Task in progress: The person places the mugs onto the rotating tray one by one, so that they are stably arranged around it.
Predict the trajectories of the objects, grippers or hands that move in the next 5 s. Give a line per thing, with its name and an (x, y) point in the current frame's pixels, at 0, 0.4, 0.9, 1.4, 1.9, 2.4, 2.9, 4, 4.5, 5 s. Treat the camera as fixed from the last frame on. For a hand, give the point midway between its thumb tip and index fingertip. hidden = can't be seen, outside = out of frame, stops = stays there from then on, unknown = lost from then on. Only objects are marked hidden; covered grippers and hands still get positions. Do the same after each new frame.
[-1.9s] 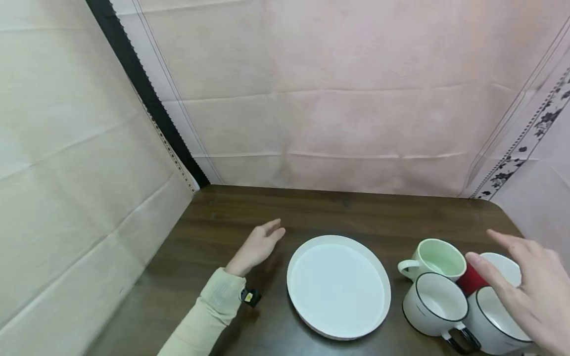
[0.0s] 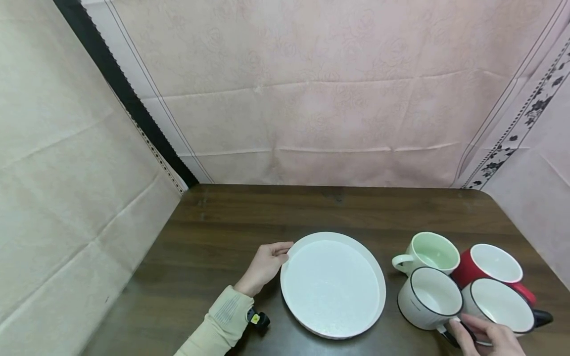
small white mug with black rim and lettering: (430, 299) (431, 298) (430, 298) (431, 299) (431, 298) (436, 300) (438, 297) (431, 286) (424, 283) (415, 279)
right hand: (458, 315) (456, 314) (456, 316) (460, 315) (463, 315) (472, 314) (477, 312) (468, 298) (455, 297) (447, 293)

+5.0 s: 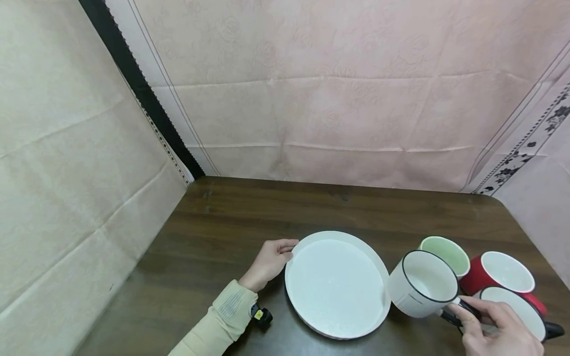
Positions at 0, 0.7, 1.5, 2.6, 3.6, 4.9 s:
small white mug with black rim and lettering: (423, 284) (418, 281) (409, 277) (401, 273) (393, 268) (388, 266)
right hand: (456, 300) (449, 296) (439, 292) (429, 287) (421, 280) (415, 276)

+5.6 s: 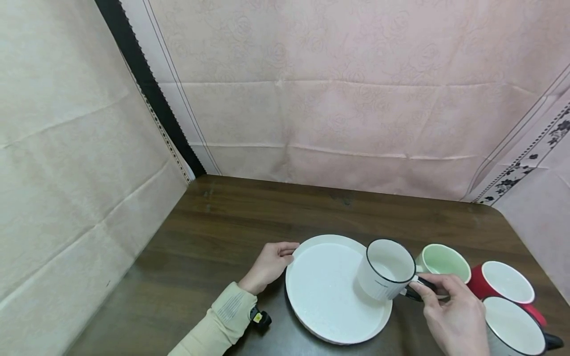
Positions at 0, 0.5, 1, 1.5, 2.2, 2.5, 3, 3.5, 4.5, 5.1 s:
small white mug with black rim and lettering: (387, 270) (384, 268) (382, 267) (381, 266) (377, 266) (376, 265) (374, 264) (372, 263) stops
right hand: (414, 280) (410, 278) (407, 277) (406, 276) (402, 275) (401, 275) (399, 273) (398, 271) stops

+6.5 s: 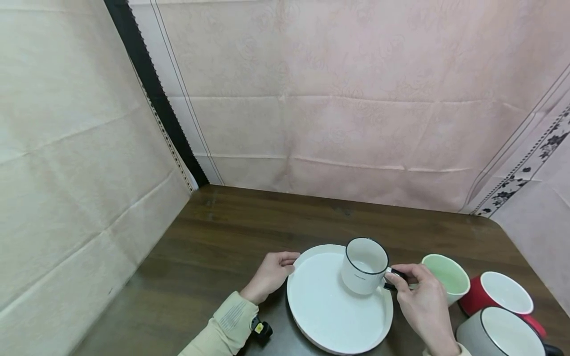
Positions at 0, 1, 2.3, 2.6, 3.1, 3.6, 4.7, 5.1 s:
small white mug with black rim and lettering: (365, 266) (362, 264) (358, 266) (358, 265) (356, 264) stops
right hand: (388, 272) (385, 270) (380, 271) (380, 270) (378, 269) (378, 267) (376, 266) (408, 251)

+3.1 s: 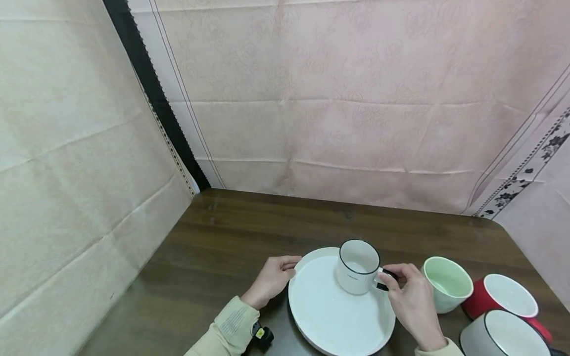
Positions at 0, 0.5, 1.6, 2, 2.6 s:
left hand: (297, 264) (298, 264) (302, 256) (309, 248) (309, 253)
right hand: (380, 272) (380, 270) (378, 269) (410, 254) (458, 262)

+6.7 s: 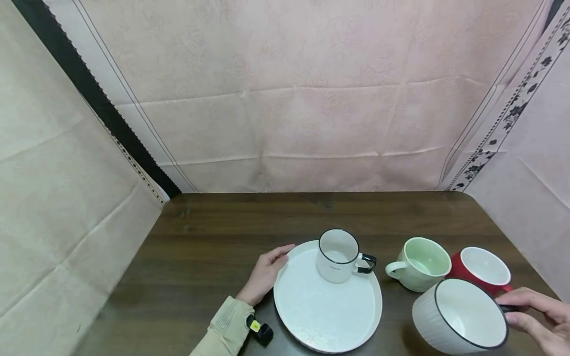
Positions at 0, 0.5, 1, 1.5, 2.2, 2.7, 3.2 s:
large white ribbed mug with black rim and handle: (460, 315) (419, 305) (388, 303) (367, 298) (351, 297) (342, 295) (335, 294)
right hand: (494, 304) (450, 298) (417, 292) (393, 287) (377, 284) (368, 283) (361, 282)

